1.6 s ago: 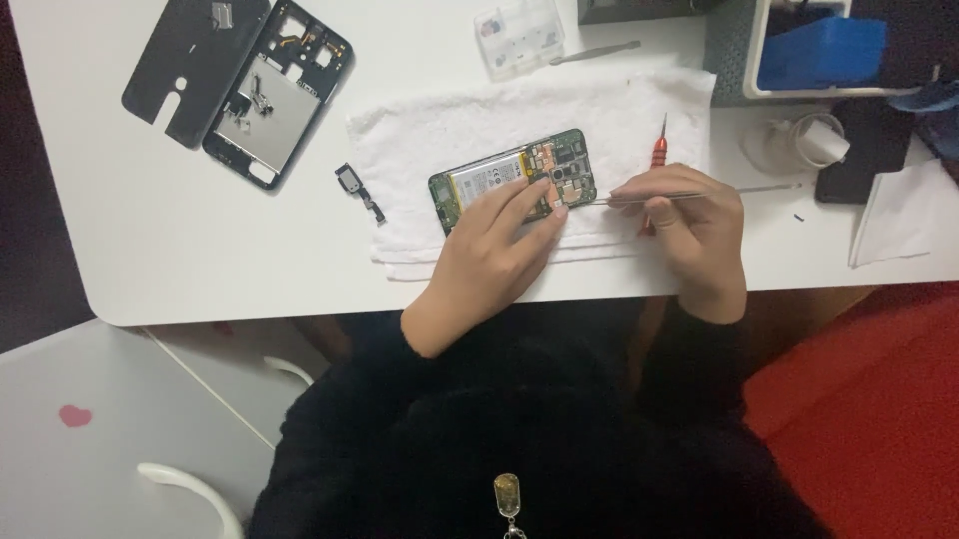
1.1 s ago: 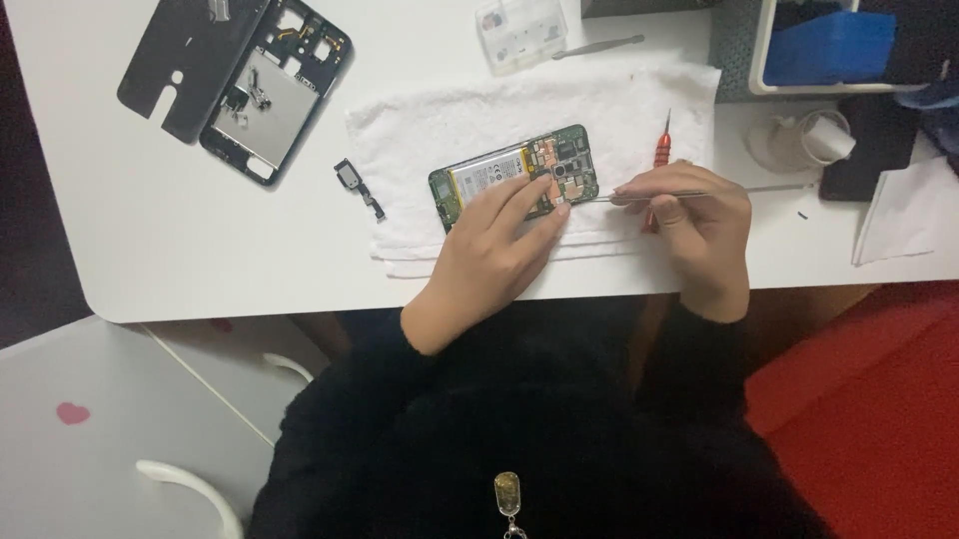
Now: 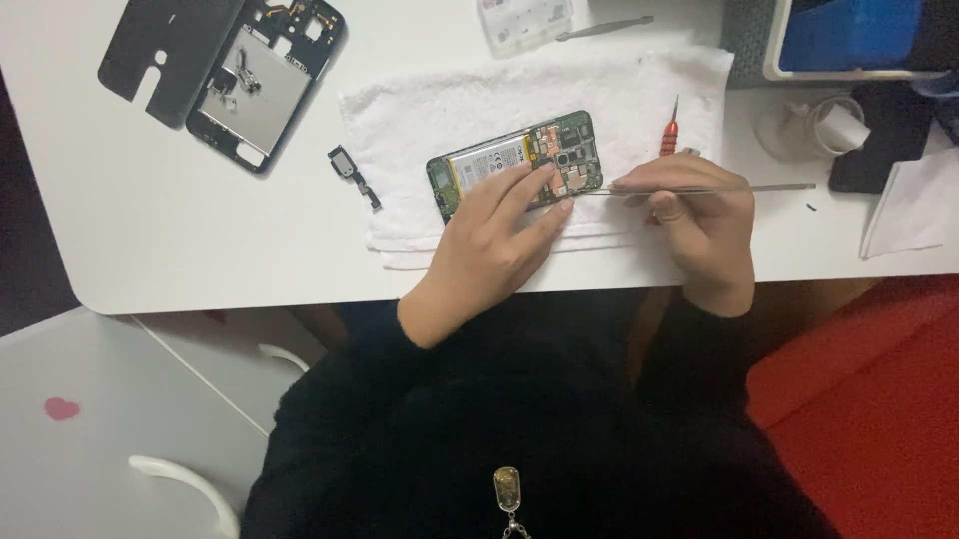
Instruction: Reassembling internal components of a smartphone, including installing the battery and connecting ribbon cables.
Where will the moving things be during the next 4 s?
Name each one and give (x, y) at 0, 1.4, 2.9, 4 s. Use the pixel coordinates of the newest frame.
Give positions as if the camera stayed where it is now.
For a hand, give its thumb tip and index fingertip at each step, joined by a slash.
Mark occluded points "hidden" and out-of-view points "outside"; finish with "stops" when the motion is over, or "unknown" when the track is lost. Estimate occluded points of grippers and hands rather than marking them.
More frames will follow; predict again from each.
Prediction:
left hand: (550, 227)/(568, 205) (549, 222)/(571, 197) (552, 206)/(558, 192) (551, 207)/(557, 191)

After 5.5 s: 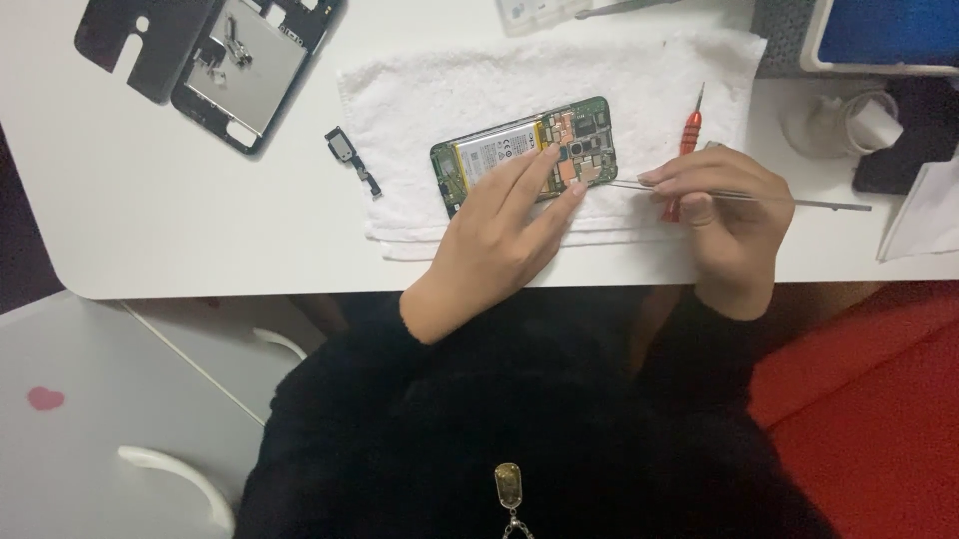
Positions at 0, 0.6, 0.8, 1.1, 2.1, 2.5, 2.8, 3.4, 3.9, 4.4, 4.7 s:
long metal tweezers: (737, 196) (728, 198) (726, 199) (727, 199) (728, 199) (739, 197) (729, 201) (743, 199) (747, 190) (657, 188) (619, 188)
red precision screwdriver: (686, 144) (686, 144) (686, 144) (686, 144) (686, 144) (686, 144) (686, 144) (686, 144) (686, 144) (728, 139) (754, 150)
small silver metal part: hidden (715, 146) (715, 146) (715, 146) (715, 146) (715, 146) (715, 146) (715, 146) (741, 157) (775, 171) (800, 182)
left hand: (568, 202)/(581, 184) (570, 203)/(586, 179) (570, 199)/(581, 186) (568, 198)/(583, 181) (568, 202)/(583, 184) (566, 200)/(585, 180) (567, 201)/(583, 181) (558, 202)/(589, 176) (563, 213)/(578, 190) (575, 224)/(590, 182) (581, 237)/(589, 186)
right hand: (685, 192)/(656, 194) (676, 195)/(651, 197) (673, 195)/(649, 195) (677, 194)/(650, 194) (677, 195)/(652, 195) (688, 193)/(658, 193) (676, 197)/(651, 195) (692, 192)/(662, 190) (701, 182)/(664, 189) (628, 188)/(638, 182) (619, 178)/(613, 174)

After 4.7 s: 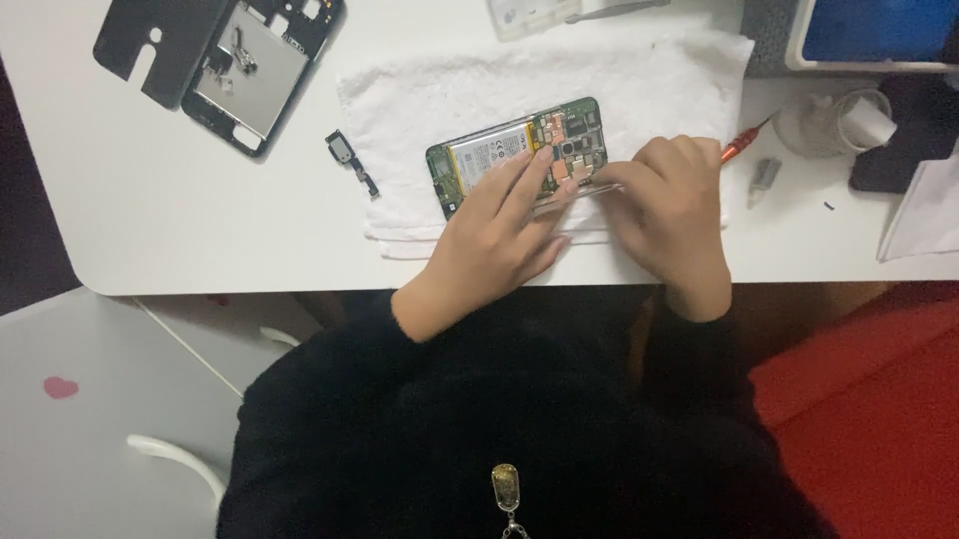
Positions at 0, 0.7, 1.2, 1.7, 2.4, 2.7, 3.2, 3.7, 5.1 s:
long metal tweezers: (607, 187) (607, 181) (612, 176) (610, 178) (608, 179) (667, 180) (742, 192) (732, 172) (732, 177)
small silver metal part: (764, 177) (777, 200) stops
right hand: (608, 178)/(600, 174) (603, 175)/(599, 175) (607, 172)/(598, 171) (608, 172)/(600, 174) (608, 174)/(599, 176) (650, 163)/(631, 147) (705, 165)/(660, 164) (675, 168)/(637, 170) (671, 161)/(636, 168)

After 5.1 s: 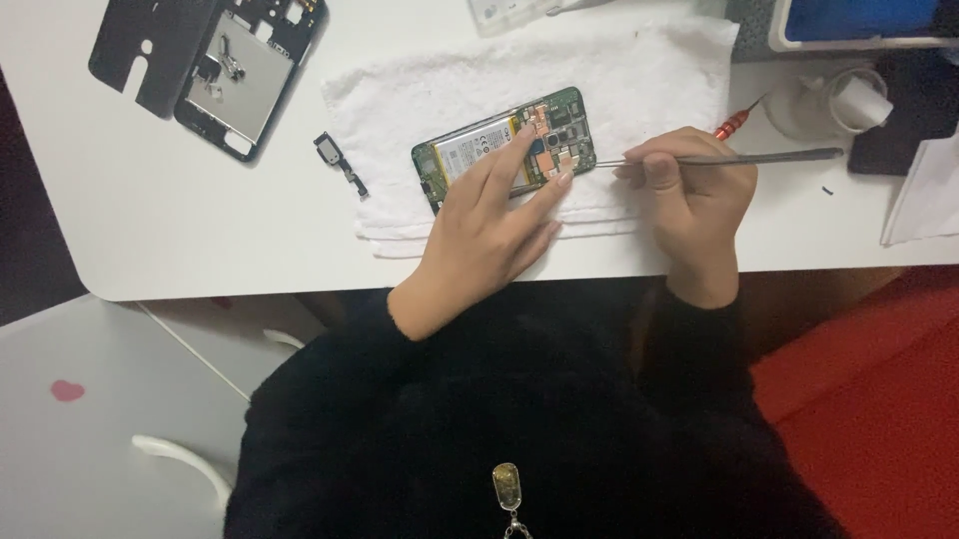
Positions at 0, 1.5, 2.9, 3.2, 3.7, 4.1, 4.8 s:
long metal tweezers: (719, 159) (719, 165) (715, 171) (716, 171) (717, 177) stops
right hand: (655, 145)/(623, 155) (657, 149)/(627, 161) (648, 152)/(623, 163) (649, 149)/(623, 163) (651, 159)/(626, 175) (644, 158)/(622, 172) (643, 162)/(626, 171)

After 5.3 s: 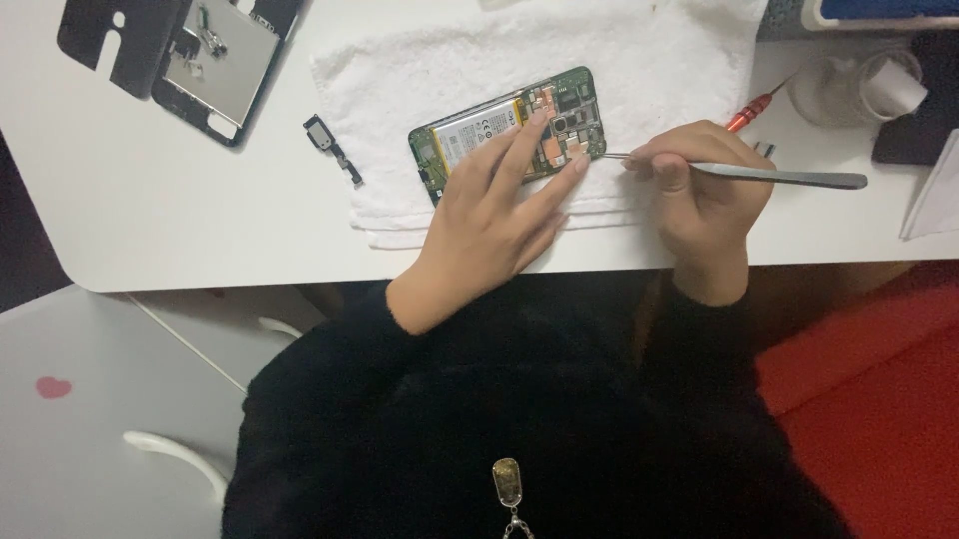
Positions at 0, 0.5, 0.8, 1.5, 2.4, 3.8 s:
long metal tweezers: (737, 171) (744, 176) (659, 177) (638, 120) (641, 116) (626, 154)
left hand: (564, 201)/(581, 157) (558, 194)/(580, 163) (507, 191)/(522, 168) (501, 191)/(512, 183) (499, 190)/(504, 186) (497, 187)/(504, 184)
right hand: (662, 149)/(637, 160) (677, 152)/(645, 151) (668, 105)/(645, 98) (589, 165)/(580, 159) (569, 157)/(567, 163) (630, 140)/(620, 135)

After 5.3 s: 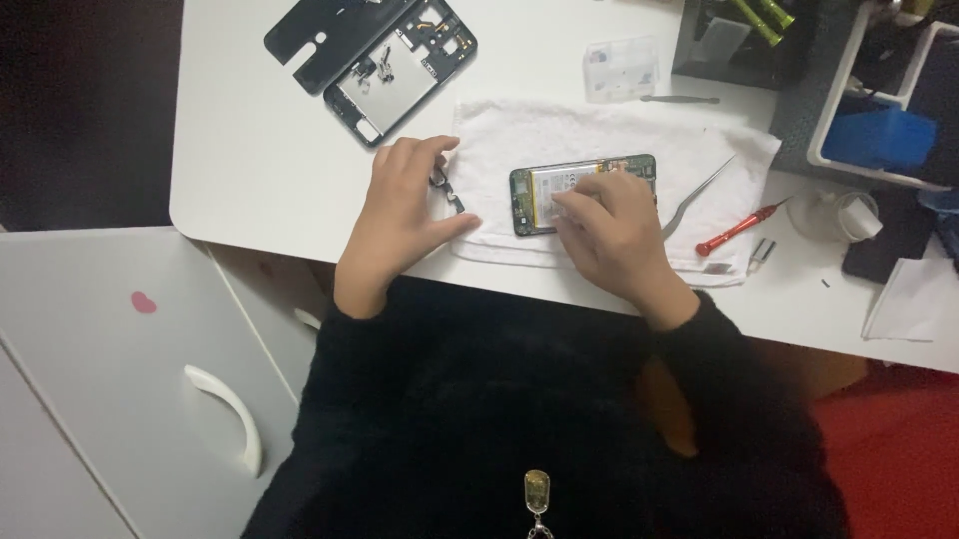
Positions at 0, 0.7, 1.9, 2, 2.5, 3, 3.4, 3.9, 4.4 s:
small black speaker module: (445, 187) (524, 213) stops
left hand: (476, 220)/(455, 139) (543, 255)/(552, 183) (531, 236)/(537, 182) (531, 236)/(536, 182) (530, 236)/(534, 184) (529, 235)/(534, 184) (534, 234)/(533, 187) (529, 240)/(541, 175) (525, 241)/(547, 161)
right hand: (564, 212)/(554, 201) (565, 214)/(561, 201) (551, 221)/(551, 229) (549, 223)/(547, 230) (550, 227)/(542, 234) (551, 228)/(540, 233) (551, 228)/(542, 237) (556, 228)/(546, 220) (600, 232)/(591, 157)

